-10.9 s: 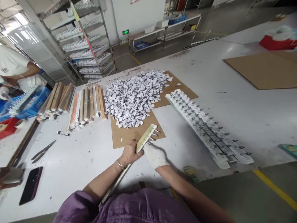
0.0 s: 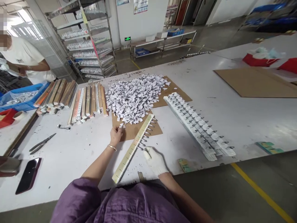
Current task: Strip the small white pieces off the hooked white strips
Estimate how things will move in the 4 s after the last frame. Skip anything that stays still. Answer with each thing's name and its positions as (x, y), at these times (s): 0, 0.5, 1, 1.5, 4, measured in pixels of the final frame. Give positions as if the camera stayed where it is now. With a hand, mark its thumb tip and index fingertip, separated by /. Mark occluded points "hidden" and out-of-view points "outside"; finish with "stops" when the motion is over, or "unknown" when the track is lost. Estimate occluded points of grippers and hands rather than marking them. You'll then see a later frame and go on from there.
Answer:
left hand: (123, 127)/(123, 128) (140, 156)/(139, 160) (134, 156)/(132, 148) (134, 156)/(133, 149) (135, 155)/(130, 144)
right hand: (146, 151)/(144, 149) (142, 159)/(139, 159) (136, 158)/(139, 156) (136, 157)/(139, 157) (140, 165)/(143, 166)

